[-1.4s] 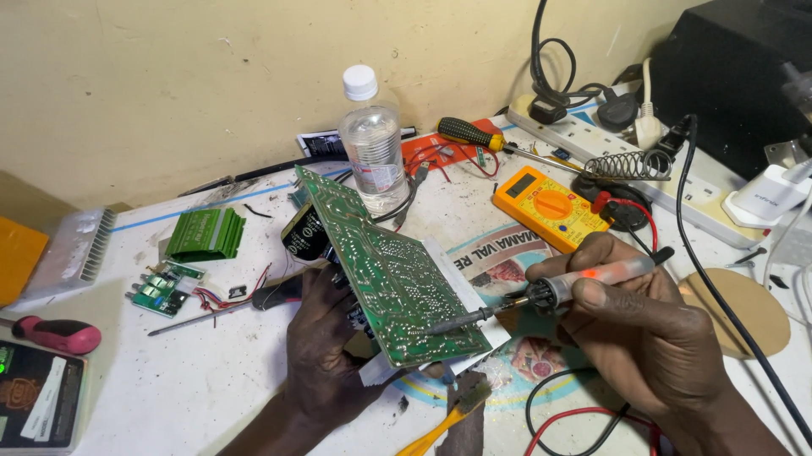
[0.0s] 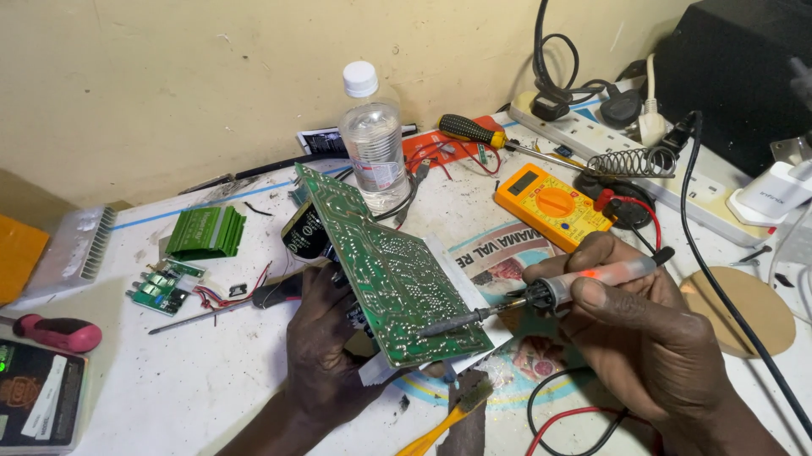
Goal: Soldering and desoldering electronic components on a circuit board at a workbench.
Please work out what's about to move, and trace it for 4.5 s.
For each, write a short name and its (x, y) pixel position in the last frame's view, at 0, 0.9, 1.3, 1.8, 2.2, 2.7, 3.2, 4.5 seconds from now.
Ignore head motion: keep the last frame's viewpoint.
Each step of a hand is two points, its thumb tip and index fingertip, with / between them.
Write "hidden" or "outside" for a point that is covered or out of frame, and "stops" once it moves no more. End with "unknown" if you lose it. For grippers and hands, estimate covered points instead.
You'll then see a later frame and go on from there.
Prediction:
green circuit board: (387, 271) (388, 272) (386, 270) (388, 271) (387, 271) (385, 262) (392, 261) (396, 215)
soldering iron with translucent handle: (556, 291) (556, 293) (549, 294) (553, 293) (552, 293) (559, 288) (573, 274) (501, 290)
metal tweezers: hidden hidden hidden hidden hidden (376, 396) (380, 390) (412, 346)
left hand: (444, 355)/(423, 318) (428, 351)/(405, 306) (431, 349)/(404, 313) (442, 353)/(412, 307) (442, 356)/(414, 308) (433, 348)/(414, 302) (437, 354)/(395, 314) (431, 302)/(413, 294)
right hand: (583, 294)/(577, 277) (587, 295)/(579, 277) (581, 299)/(575, 279) (584, 298)/(581, 276) (585, 297)/(582, 275) (592, 294)/(593, 283) (605, 271)/(597, 262) (440, 298)/(448, 258)

